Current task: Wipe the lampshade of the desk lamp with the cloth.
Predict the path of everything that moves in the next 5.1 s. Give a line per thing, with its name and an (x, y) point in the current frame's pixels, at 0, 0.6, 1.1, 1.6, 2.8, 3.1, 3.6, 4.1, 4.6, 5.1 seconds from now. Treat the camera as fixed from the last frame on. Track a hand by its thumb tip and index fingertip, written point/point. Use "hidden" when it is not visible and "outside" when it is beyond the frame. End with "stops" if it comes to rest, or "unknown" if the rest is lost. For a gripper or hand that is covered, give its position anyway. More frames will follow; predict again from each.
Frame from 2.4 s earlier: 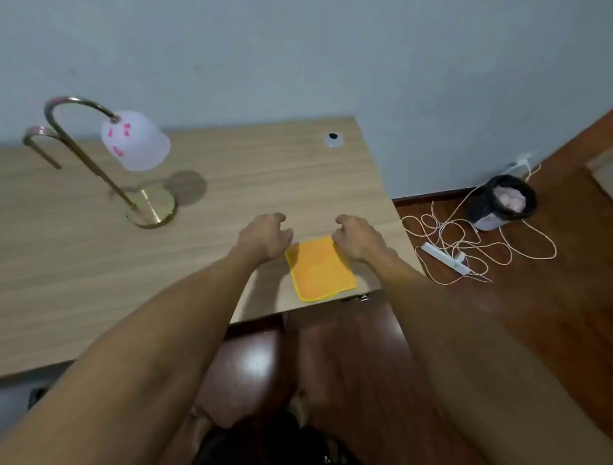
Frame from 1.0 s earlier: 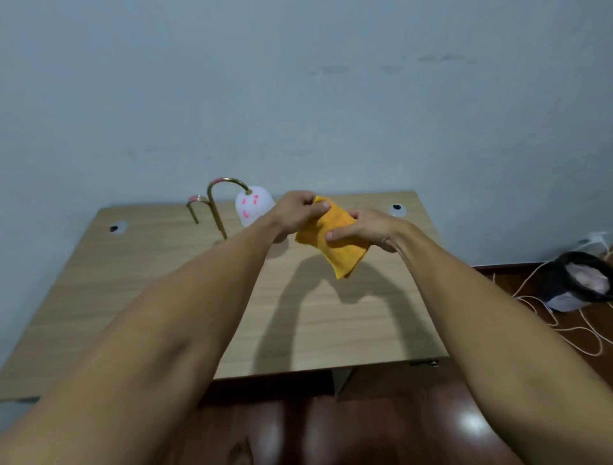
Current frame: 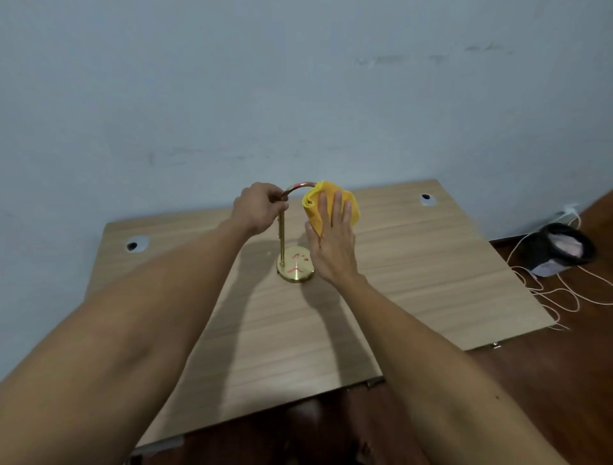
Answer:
yellow cloth: (330, 205) (325, 217) (321, 214) (325, 227) (325, 250) (350, 242) (315, 258) (346, 196) (319, 212) (320, 228)
right hand: (310, 224)/(324, 195) (321, 244)/(321, 216) (314, 237)/(312, 209) (327, 252)/(315, 225) (318, 271)/(311, 255) (364, 232)/(354, 234) (303, 271)/(305, 254) (330, 203)/(343, 186) (308, 242)/(308, 210) (316, 251)/(307, 228)

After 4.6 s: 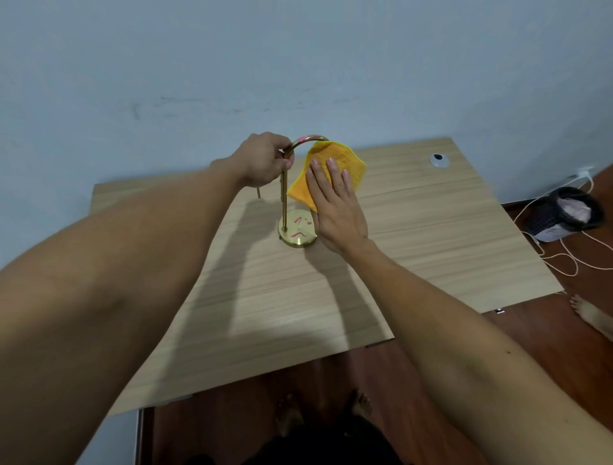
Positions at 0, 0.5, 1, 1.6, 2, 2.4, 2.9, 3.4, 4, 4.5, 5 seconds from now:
yellow cloth: (328, 173) (328, 191) (320, 207) (355, 166) (339, 169) (338, 171) (334, 186) (330, 216) (339, 162) (324, 192) (310, 235)
right hand: (315, 205)/(315, 169) (324, 215)/(313, 190) (319, 230)/(309, 209) (349, 165)/(350, 146) (325, 185)/(341, 156) (323, 190)/(339, 159) (324, 208)/(340, 178) (328, 228)/(339, 209) (318, 176)/(331, 148) (321, 214)/(312, 189) (320, 237)/(317, 235)

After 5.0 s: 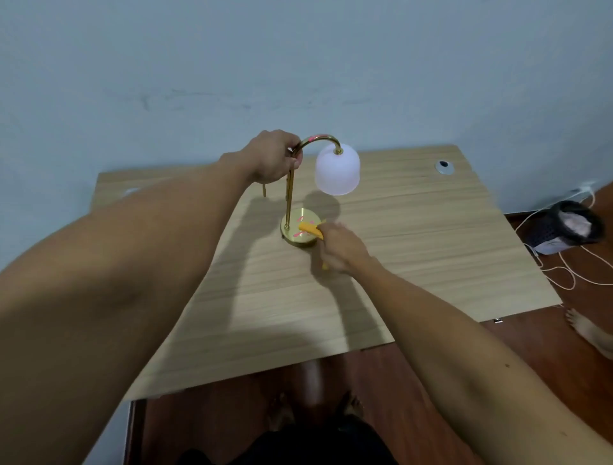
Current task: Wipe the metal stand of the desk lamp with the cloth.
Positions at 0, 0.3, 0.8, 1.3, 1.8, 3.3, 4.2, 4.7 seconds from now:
yellow cloth: (314, 235) (341, 226) (342, 135) (324, 149) (327, 145) (294, 191) (312, 157) (314, 155)
left hand: (293, 162)/(299, 164) (297, 162)/(297, 164) (299, 164)/(296, 168) (296, 165)/(297, 167) (301, 163)/(297, 169) (272, 193)/(271, 195) stops
right hand: (324, 238)/(320, 236) (359, 217)/(353, 215) (320, 128)/(316, 122) (306, 161)/(314, 127) (313, 155)/(326, 125) (297, 190)/(285, 179) (316, 159)/(316, 147) (317, 155)/(316, 145)

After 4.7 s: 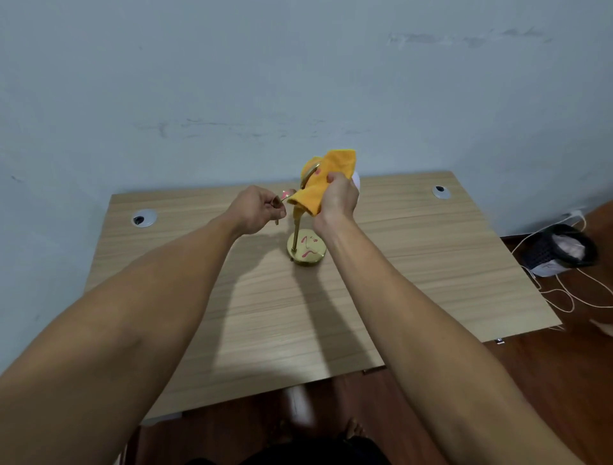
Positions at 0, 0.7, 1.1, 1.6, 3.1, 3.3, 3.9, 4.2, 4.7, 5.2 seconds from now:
yellow cloth: (323, 180) (315, 184) (326, 215) (318, 181) (323, 180) (326, 174) (297, 198) stops
left hand: (282, 215)/(281, 217) (281, 215)/(281, 217) (280, 213)/(279, 216) (279, 213)/(278, 216) (281, 214)/(280, 217) (281, 214)/(280, 216) (269, 226)/(271, 226) (268, 226)/(280, 224) (272, 226)/(281, 227) (277, 228)/(280, 229)
right hand: (325, 181)/(325, 172) (316, 187)/(305, 181) (340, 214)/(335, 207) (318, 187)/(312, 179) (324, 211)/(303, 188) (343, 196)/(334, 163) (277, 215)/(271, 190) (300, 223)/(280, 201) (300, 218)/(286, 201) (294, 213)/(281, 205)

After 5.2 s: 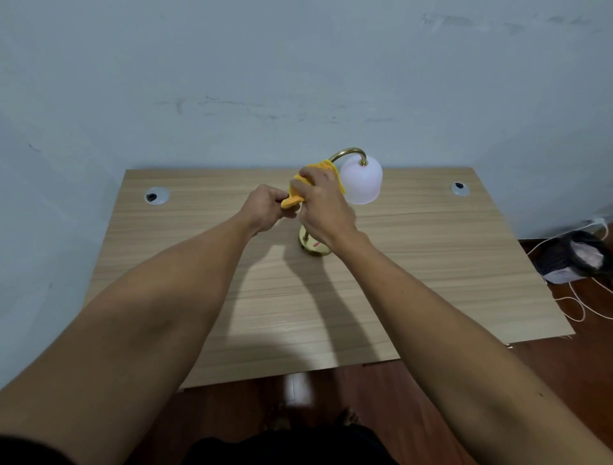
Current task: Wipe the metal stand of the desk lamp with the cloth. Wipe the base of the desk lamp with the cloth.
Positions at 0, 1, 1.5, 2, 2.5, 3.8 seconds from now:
yellow cloth: (314, 182) (313, 187) (310, 187) (353, 245) (337, 220) (332, 232)
left hand: (290, 215)/(293, 216) (292, 210)/(294, 211) (288, 208)/(296, 209) (298, 221)/(287, 211) (310, 234)/(302, 226) (309, 230)/(307, 230)
right hand: (310, 200)/(297, 191) (324, 203)/(304, 187) (317, 202)/(300, 184) (369, 239)/(356, 231) (342, 217)/(336, 210) (336, 247)/(321, 236)

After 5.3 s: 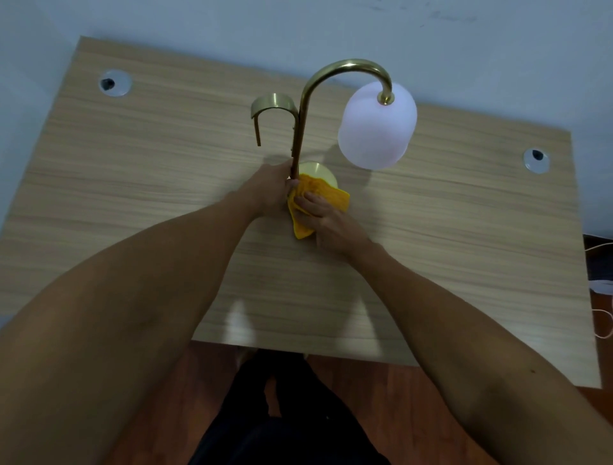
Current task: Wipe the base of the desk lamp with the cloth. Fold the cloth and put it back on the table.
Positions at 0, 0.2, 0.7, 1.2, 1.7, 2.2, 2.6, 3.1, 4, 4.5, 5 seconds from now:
yellow cloth: (316, 202) (326, 204) (321, 167) (324, 190) (326, 188) (332, 185) (311, 214) (323, 224) (269, 195) (237, 229) (292, 232)
left hand: (297, 177)/(298, 172) (296, 179)/(296, 178) (295, 179)/(298, 170) (296, 179)/(296, 175) (294, 179)/(295, 173) (295, 180)/(296, 175) (295, 178)/(295, 174) (294, 175)/(295, 176) (299, 174)/(296, 178) (237, 170)/(242, 192) (269, 220)/(281, 219)
right hand: (318, 225)/(299, 212) (340, 227)/(320, 220) (327, 184)/(307, 168) (335, 213)/(314, 200) (336, 210)/(316, 196) (332, 210)/(321, 184) (294, 232)/(307, 201) (336, 230)/(336, 206) (263, 209)/(266, 187) (250, 213)/(244, 206) (317, 220)/(311, 204)

